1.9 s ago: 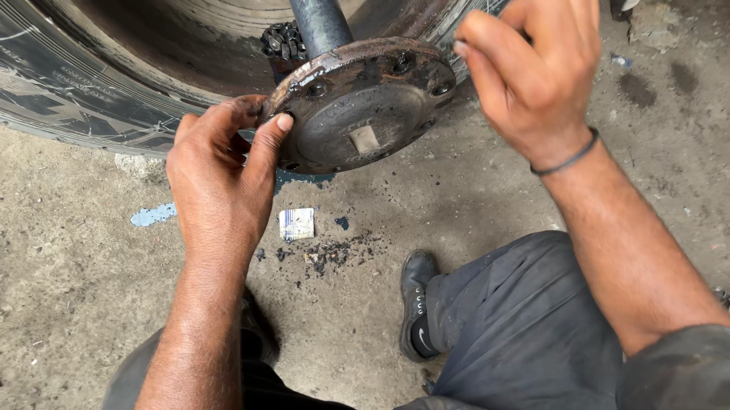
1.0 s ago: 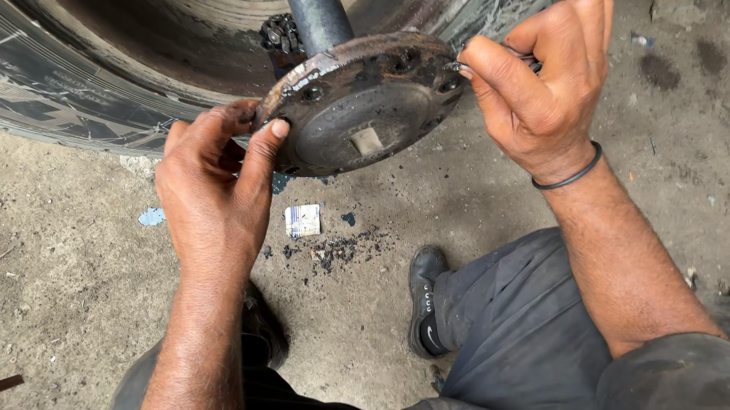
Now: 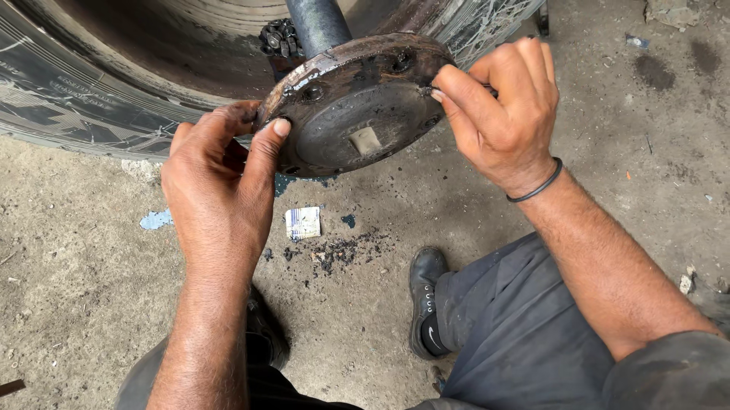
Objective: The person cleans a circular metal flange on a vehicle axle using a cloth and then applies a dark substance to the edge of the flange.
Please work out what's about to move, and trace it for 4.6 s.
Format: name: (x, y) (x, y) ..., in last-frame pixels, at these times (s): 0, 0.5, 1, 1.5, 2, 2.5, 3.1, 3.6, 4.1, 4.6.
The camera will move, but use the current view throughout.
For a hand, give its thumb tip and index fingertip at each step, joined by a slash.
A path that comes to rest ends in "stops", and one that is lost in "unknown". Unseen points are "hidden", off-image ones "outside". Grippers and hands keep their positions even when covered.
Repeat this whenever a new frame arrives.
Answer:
axle shaft with round metal flange: (355, 106) (358, 106) (355, 106) (355, 103) (327, 115) (341, 115) (341, 107) (341, 107) (368, 101) (370, 96)
flat metal scraper ring: (479, 90) (450, 89) hidden hidden hidden (416, 30) (430, 81) (438, 110) (455, 116) (456, 105)
left hand: (281, 127)/(259, 116) (285, 126)/(262, 113) (278, 133)/(252, 116) (283, 132)/(258, 114) (274, 123)/(260, 116) (230, 109)/(251, 121) (24, 106)/(147, 100) (219, 100)/(223, 104) (285, 107)/(273, 99) (288, 107)/(275, 98)
right hand: (435, 88)/(440, 83) (448, 92)/(450, 90) (422, 79)/(430, 76) (401, 75)/(404, 73) (329, 79)/(335, 71) (392, 32)/(387, 13) (235, 177)/(231, 171) (412, 87)/(420, 84) (445, 92)/(458, 90) (449, 79)/(458, 79)

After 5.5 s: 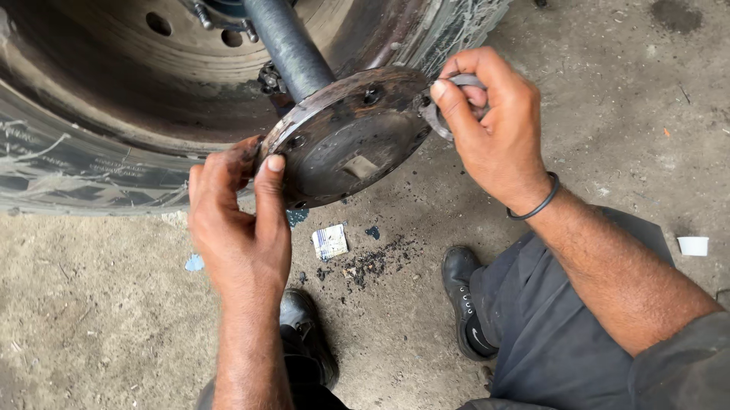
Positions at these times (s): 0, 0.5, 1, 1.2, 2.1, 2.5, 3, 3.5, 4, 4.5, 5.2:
axle shaft with round metal flange: (348, 138) (347, 142) (348, 142) (347, 140) (346, 144) (344, 146) (339, 146) (347, 151) (353, 146) (346, 136) (337, 150)
flat metal scraper ring: (456, 105) (462, 102) (425, 95) (451, 94) (443, 93) (416, 85) (408, 88) (410, 101) (447, 127) (428, 107) (409, 111)
left hand: (275, 156)/(262, 148) (275, 158)/(264, 152) (270, 158)/(259, 152) (271, 158)/(261, 152) (272, 158)/(262, 156) (277, 160)/(264, 153) (275, 157)/(264, 149) (277, 160)/(268, 153) (271, 162)/(265, 161) (268, 197)/(267, 186) (259, 180)/(253, 172)
right hand: (436, 84)/(444, 82) (442, 81)/(450, 77) (414, 76)/(419, 77) (426, 78)/(436, 75) (427, 74)/(430, 74) (393, 73)/(397, 71) (396, 86)/(406, 84) (402, 95)/(411, 91) (433, 112)/(443, 109) (416, 96)/(429, 98) (397, 97)/(408, 99)

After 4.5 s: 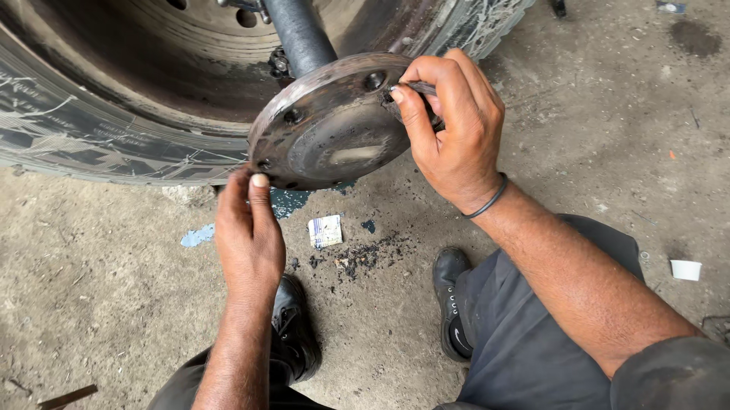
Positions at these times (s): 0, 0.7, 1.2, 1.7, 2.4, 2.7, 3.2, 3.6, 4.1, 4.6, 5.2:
axle shaft with round metal flange: (339, 122) (334, 127) (307, 148) (339, 131) (344, 125) (344, 122) (339, 124) (337, 126) (337, 126) (331, 125) (349, 125)
flat metal scraper ring: (417, 97) (398, 99) (412, 107) (426, 114) (430, 68) (439, 104) (436, 97) (435, 95) (432, 83) (423, 80) (463, 54)
left hand: (259, 177)/(261, 167) (250, 157)/(245, 149) (248, 156)/(249, 148) (256, 156)/(252, 149) (257, 155)/(256, 148) (256, 153)/(256, 150) (251, 154)/(251, 148) (250, 157)/(251, 152) (249, 157)/(249, 150) (243, 157)/(243, 149) (259, 160)/(257, 158)
right hand: (406, 86)/(418, 88) (388, 86)/(397, 87) (293, 142)/(297, 126) (415, 88)/(427, 93) (421, 32)/(432, 35) (427, 82)/(440, 81) (419, 72)/(429, 72) (416, 74)/(429, 80) (411, 64)/(419, 61) (400, 58)/(407, 54) (453, 16)/(452, 13)

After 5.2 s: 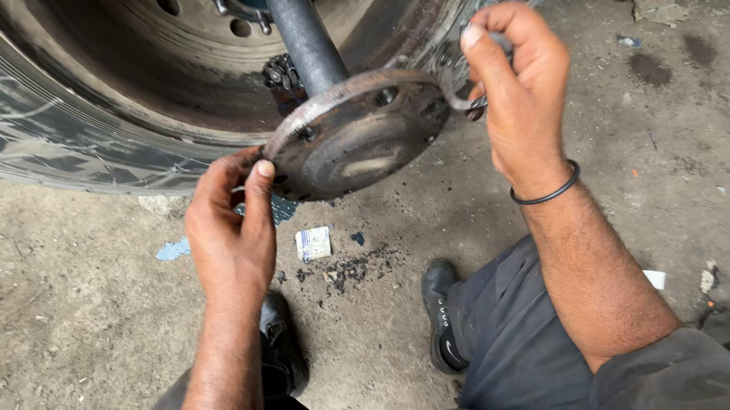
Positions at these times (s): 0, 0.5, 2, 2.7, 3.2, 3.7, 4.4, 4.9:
flat metal scraper ring: (474, 73) (452, 131) (421, 108) (443, 114) (387, 120) (423, 115) (459, 125) (443, 113)
right hand: (468, 38)/(466, 35) (446, 115)/(459, 109) (408, 98)/(418, 90) (431, 104)/(441, 104) (374, 106)/(382, 99) (413, 101)/(426, 99) (447, 99)/(462, 102) (427, 90)/(438, 87)

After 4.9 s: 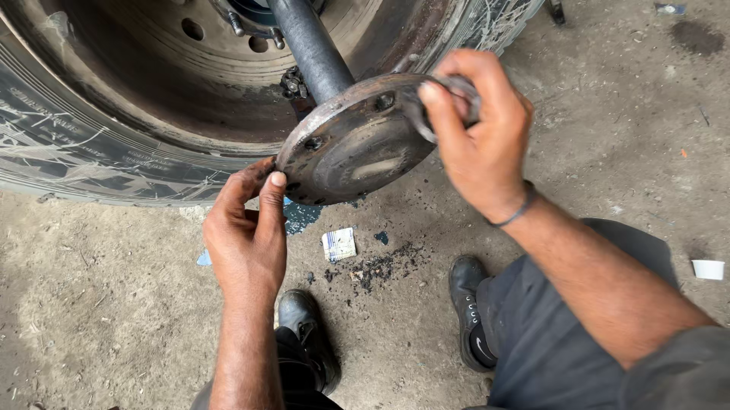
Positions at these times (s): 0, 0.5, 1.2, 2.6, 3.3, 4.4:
axle shaft with round metal flange: (363, 140) (365, 137) (363, 135) (364, 132) (376, 138) (380, 140)
flat metal scraper ring: (445, 107) (448, 110) (472, 88) (471, 104) (460, 101) (471, 54)
right hand: (427, 85)/(438, 81) (437, 94)/(449, 89) (459, 60)/(470, 53) (451, 86)/(458, 82) (437, 90)/(445, 80) (460, 38)/(466, 37)

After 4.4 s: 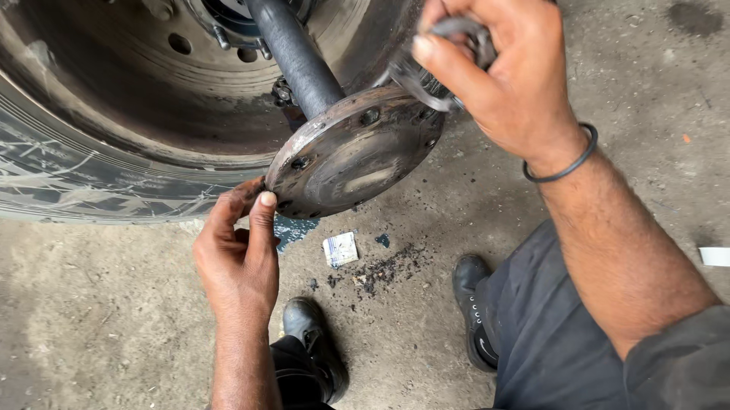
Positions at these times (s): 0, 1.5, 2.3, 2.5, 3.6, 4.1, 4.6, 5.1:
axle shaft with round metal flange: (355, 153) (301, 184) (305, 195) (305, 195) (305, 195) (305, 195) (305, 195) (373, 154)
flat metal scraper ring: (444, 64) hidden (337, 181) (338, 177) (345, 151) (267, 182) (276, 179) (460, 123)
left hand: (268, 197)/(263, 186) (270, 187)/(266, 174) (230, 176)/(238, 173) (213, 175)/(228, 179) (196, 180)/(221, 180) (169, 185)/(212, 177) (180, 177)/(218, 183) (316, 149)/(302, 136)
right hand: (432, 48)/(437, 46) (327, 166)/(324, 154) (312, 176)/(316, 177) (315, 192)/(316, 189) (339, 149)/(345, 147) (262, 172)/(246, 171) (286, 168)/(277, 160) (454, 112)/(463, 107)

